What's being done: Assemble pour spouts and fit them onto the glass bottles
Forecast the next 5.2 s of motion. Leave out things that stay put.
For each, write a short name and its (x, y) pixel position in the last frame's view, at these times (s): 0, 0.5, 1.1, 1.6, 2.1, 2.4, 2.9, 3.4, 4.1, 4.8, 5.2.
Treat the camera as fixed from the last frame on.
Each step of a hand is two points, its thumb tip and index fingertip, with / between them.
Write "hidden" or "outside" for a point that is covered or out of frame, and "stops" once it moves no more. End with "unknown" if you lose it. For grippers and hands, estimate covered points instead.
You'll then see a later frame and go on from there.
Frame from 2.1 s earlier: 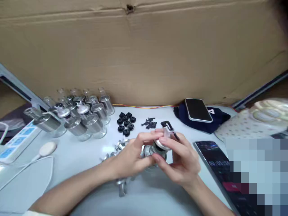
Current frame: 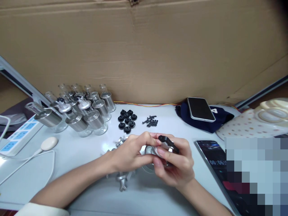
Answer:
glass bottle with steel sleeve and pour spout: (152, 155) (154, 157) (99, 121) (58, 118) (43, 117) (56, 117) (60, 117) stops
silver pour spout body: hidden hidden hidden hidden hidden hidden hidden hidden hidden (142, 142) (140, 149)
left hand: (158, 157)/(158, 150) (166, 164)/(160, 148) (104, 113)/(71, 87) unknown
right hand: (157, 152)/(154, 156) (166, 175)/(164, 152) (180, 149)/(198, 126) (172, 143)/(186, 125) (168, 140)/(176, 124) (168, 140)/(172, 124) (167, 138)/(170, 124) (169, 133)/(167, 123) (157, 132)/(152, 131) (160, 130)/(157, 133) (160, 131)/(155, 133)

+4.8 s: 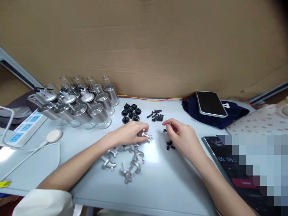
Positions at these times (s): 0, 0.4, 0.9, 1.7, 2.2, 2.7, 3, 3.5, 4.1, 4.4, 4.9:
silver pour spout body: (147, 136) (145, 144) (149, 137) (152, 141) (151, 140) (151, 139) (151, 140) (150, 140) (151, 140) (151, 140) (151, 143)
small black spout cap: hidden hidden hidden hidden hidden hidden (170, 130) (155, 129) (154, 130) (154, 132) (155, 135)
left hand: (147, 139)/(146, 136) (143, 145)/(141, 147) (151, 130)/(147, 134) (153, 140)/(151, 142) (152, 137)/(150, 139) (153, 137)/(150, 140) (152, 137)/(150, 139) (152, 137)/(150, 139) (152, 137)/(150, 139) (152, 137)/(151, 139) (154, 141)/(151, 142)
right hand: (167, 125)/(162, 128) (166, 126)/(161, 128) (163, 125)/(159, 129) (154, 134)/(150, 136) (170, 125)/(166, 125) (166, 130)/(164, 129) (166, 129)/(163, 132) (156, 130)/(153, 125) (155, 131)/(153, 129) (155, 132)/(152, 132) (154, 135)/(153, 135)

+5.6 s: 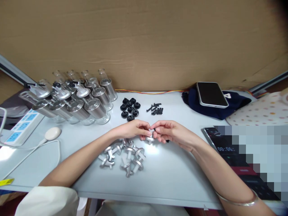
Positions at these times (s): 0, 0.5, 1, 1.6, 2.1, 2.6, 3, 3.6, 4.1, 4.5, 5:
silver pour spout body: (151, 137) (151, 135) (151, 135) (151, 136) (151, 136) (152, 137) (154, 128) (155, 125) (157, 121) (157, 119) (158, 119)
black ribbed rubber stopper: (135, 112) (135, 112) (135, 112) (135, 112) (135, 112) (135, 112) (136, 112) (136, 113) (142, 114) (145, 117) (149, 117)
left hand: (154, 136)/(150, 136) (153, 133)/(151, 134) (153, 132)/(151, 134) (153, 133)/(152, 134) (153, 133)/(152, 134) (153, 133)/(151, 133) (150, 125)/(148, 120) (135, 114)/(138, 112) (139, 116)/(139, 115) (141, 118)/(140, 117) (147, 119)/(149, 115)
right hand: (153, 132)/(151, 130) (158, 125)/(154, 126) (157, 128)/(153, 129) (155, 128)/(152, 131) (157, 127)/(153, 131) (153, 128)/(152, 131) (157, 122)/(156, 124) (159, 120)/(153, 119) (163, 119)/(161, 118) (165, 119)/(164, 118) (164, 119)/(161, 117)

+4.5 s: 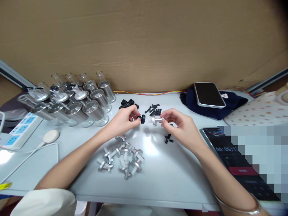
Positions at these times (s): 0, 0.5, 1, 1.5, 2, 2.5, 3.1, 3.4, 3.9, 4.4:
silver pour spout body: (154, 121) (156, 120) (156, 121) (158, 125) (157, 128) (155, 128) (155, 125) (152, 123) (152, 119) (153, 121)
black ribbed rubber stopper: (142, 119) (146, 119) (148, 120) (150, 124) (150, 127) (149, 127) (149, 125) (149, 126) (150, 122) (152, 124)
left hand: (139, 120)/(138, 118) (144, 120)/(146, 116) (149, 126)/(147, 117) (150, 131)/(147, 125) (150, 134)/(150, 128) (150, 135)/(150, 128) (153, 129)/(147, 125) (155, 132)/(150, 125) (150, 123)/(149, 114) (154, 125)/(149, 120)
right hand: (162, 121)/(161, 119) (161, 120)/(159, 118) (157, 123)/(158, 119) (157, 125)/(157, 130) (156, 129)/(158, 133) (155, 129)/(158, 134) (155, 121)/(151, 119) (151, 126)/(148, 122) (154, 125)/(151, 118) (153, 128)/(149, 123)

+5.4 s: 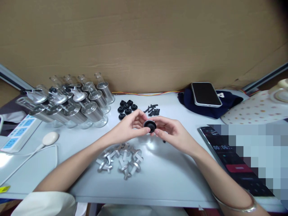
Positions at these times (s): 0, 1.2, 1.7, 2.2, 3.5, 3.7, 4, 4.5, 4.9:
silver pour spout body: (150, 123) (149, 128) (150, 129) (150, 127) (148, 124) (147, 125) (146, 124) (145, 125) (146, 128)
black ribbed rubber stopper: (150, 127) (149, 132) (150, 133) (150, 131) (149, 131) (147, 131) (145, 130) (144, 132) (144, 133)
black spout flip lever: hidden hidden hidden hidden hidden hidden (158, 112) (158, 116) (166, 113)
left hand: (152, 131)/(147, 123) (148, 138)/(145, 129) (148, 141)/(145, 131) (148, 136)/(147, 130) (149, 120)/(145, 117) (149, 120)/(143, 118) (146, 118)/(141, 117) (147, 120)/(142, 118) (148, 122)/(144, 120)
right hand: (152, 130)/(147, 124) (153, 138)/(150, 132) (154, 139)/(152, 134) (152, 137)/(152, 131) (153, 133)/(154, 129) (151, 134)/(152, 129) (162, 119)/(157, 114) (164, 121)/(156, 117) (168, 114)/(161, 114)

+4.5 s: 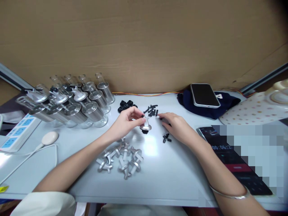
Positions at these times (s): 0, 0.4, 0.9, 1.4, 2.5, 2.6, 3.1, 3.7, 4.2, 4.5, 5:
silver pour spout body: (146, 125) (146, 128) (146, 128) (148, 131) (149, 134) (149, 134) (147, 132) (146, 126) (147, 125) stops
black ribbed rubber stopper: (145, 131) (145, 133) (144, 133) (146, 137) (146, 139) (146, 139) (143, 136) (144, 132) (145, 132) (146, 132) (148, 135)
black spout flip lever: (158, 116) (166, 114) (153, 119) (154, 123) (153, 125) (154, 125) (155, 126) (149, 116) stops
left hand: (148, 120)/(143, 118) (148, 122)/(144, 120) (148, 122)/(146, 120) (151, 125)/(148, 123) (153, 129)/(150, 120) (153, 130)/(150, 121) (153, 128)/(154, 123) (149, 120)/(145, 116) (150, 120)/(144, 116) (151, 120)/(144, 116) (150, 120)/(145, 118)
right hand: (164, 121)/(156, 117) (168, 114)/(161, 114) (155, 124)/(155, 120) (155, 123)/(153, 121) (153, 124)/(154, 121) (153, 124)/(154, 121) (153, 124)/(154, 122) (146, 131)/(150, 119) (147, 132)/(152, 122) (148, 132)/(148, 118) (150, 133)/(151, 121)

